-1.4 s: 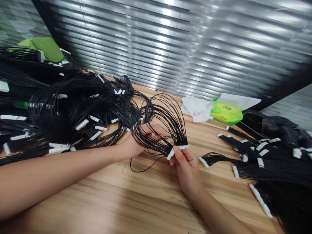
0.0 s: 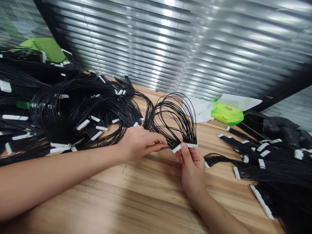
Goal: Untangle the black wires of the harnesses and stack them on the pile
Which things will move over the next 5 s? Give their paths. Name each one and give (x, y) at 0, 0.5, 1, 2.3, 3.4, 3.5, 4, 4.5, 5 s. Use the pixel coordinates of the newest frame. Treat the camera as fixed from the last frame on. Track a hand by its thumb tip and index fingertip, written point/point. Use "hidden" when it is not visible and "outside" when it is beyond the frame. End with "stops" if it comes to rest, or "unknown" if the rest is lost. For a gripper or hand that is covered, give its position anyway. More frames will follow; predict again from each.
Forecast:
black wire harness with white connectors: (175, 122) (180, 119) (179, 119) (176, 120) (178, 120) (178, 120) (180, 120) (168, 125) (160, 128)
left hand: (165, 144)/(163, 142) (163, 166)/(151, 159) (151, 124)/(152, 121) (156, 129)/(149, 133) (151, 127)/(156, 125) (152, 128)/(156, 125) (152, 129)/(156, 128) unknown
right hand: (183, 143)/(177, 145) (189, 141)/(185, 148) (187, 142)/(185, 146) (186, 143)/(183, 147) (186, 144)/(182, 146) (187, 145)/(183, 145) (189, 143)/(186, 146) (181, 146)/(174, 145) (175, 146)/(167, 147)

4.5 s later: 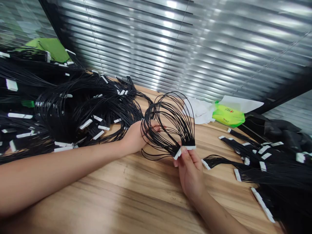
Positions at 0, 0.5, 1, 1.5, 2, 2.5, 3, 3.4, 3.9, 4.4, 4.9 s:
black wire harness with white connectors: (169, 125) (162, 129) (153, 136) (151, 141) (157, 134) (169, 126) (180, 121) (181, 122) (178, 122) stops
right hand: (182, 147)/(175, 145) (176, 147)/(168, 148) (171, 150)/(163, 151) (171, 150)/(164, 151) (172, 153)/(166, 153) (182, 147)/(176, 146) (189, 144)/(184, 145) (189, 143)/(184, 147) (185, 143)/(180, 143) (181, 143)/(178, 149) (183, 141)/(180, 147)

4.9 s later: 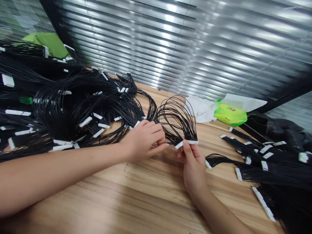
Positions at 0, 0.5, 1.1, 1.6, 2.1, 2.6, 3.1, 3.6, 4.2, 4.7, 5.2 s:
black wire harness with white connectors: (177, 122) (181, 120) (175, 126) (166, 131) (170, 125) (162, 128) (155, 133) (151, 141) (150, 145) (149, 143) (149, 141)
left hand: (168, 144)/(159, 143) (158, 124)/(158, 132) (158, 126)/(159, 128) (163, 129)/(164, 131) (161, 128)/(164, 124) (163, 125)/(159, 129) (162, 127)/(165, 127) (170, 139)/(169, 142) (165, 138)/(165, 143) (169, 141)/(167, 145) (168, 144)/(168, 147)
right hand: (184, 140)/(181, 145) (191, 139)/(188, 143) (185, 151)/(184, 159) (185, 149)/(178, 148) (184, 144)/(180, 148) (178, 147)/(172, 147) (173, 149)/(165, 149) (174, 149)/(166, 151) (172, 149)/(164, 150) (171, 149)/(166, 156) (168, 153)/(162, 159)

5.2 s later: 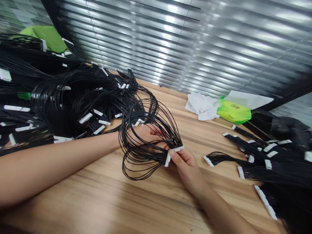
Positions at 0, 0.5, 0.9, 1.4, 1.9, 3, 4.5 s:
black wire harness with white connectors: (150, 138) (149, 139) (173, 121) (184, 116) (178, 119) (185, 117) (161, 128)
left hand: (170, 141)/(169, 145) (173, 139)/(167, 143) (167, 128)/(164, 125) (167, 137)/(172, 135) (166, 137)/(169, 135) (163, 125)/(157, 127) (165, 126)/(169, 128)
right hand: (170, 150)/(163, 157) (170, 150)/(162, 154) (186, 140)/(180, 139) (191, 139)/(184, 140) (185, 139)/(179, 140) (196, 134)/(195, 141) (180, 144)/(174, 143)

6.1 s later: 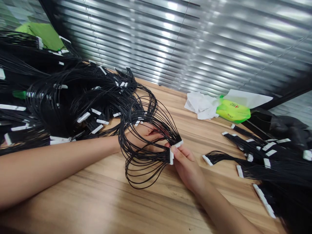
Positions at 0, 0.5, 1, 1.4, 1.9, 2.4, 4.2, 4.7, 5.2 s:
black wire harness with white connectors: (148, 144) (147, 147) (148, 145) (147, 145) (147, 145) (149, 145) (143, 152) (141, 152) (146, 151)
right hand: (173, 146)/(165, 148) (172, 147)/(163, 149) (172, 146)/(163, 147) (172, 147)/(163, 148) (171, 146)/(163, 147) (173, 143)/(166, 145) (165, 147)/(159, 155) (164, 148)/(162, 161) (171, 144)/(164, 150)

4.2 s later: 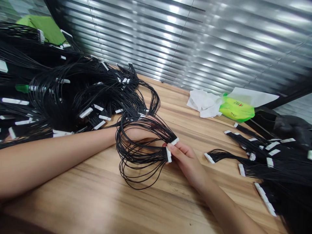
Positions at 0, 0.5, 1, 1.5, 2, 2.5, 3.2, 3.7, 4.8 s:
black wire harness with white connectors: (145, 148) (143, 148) (148, 147) (147, 148) (143, 150) (159, 132) (188, 115) (183, 117) (178, 119)
left hand: (163, 140)/(168, 138) (166, 139)/(170, 141) (167, 132)/(173, 136) (168, 132)/(170, 139) (165, 139)/(170, 141) (168, 124)/(171, 126) (168, 134)/(169, 133) (171, 134)/(172, 131) (161, 113)/(161, 126)
right hand: (168, 144)/(161, 152) (166, 145)/(164, 158) (173, 141)/(166, 147) (173, 143)/(165, 150) (172, 147)/(163, 153) (180, 140)/(173, 141) (200, 131)/(196, 138) (194, 133)/(188, 134) (191, 137)/(193, 149)

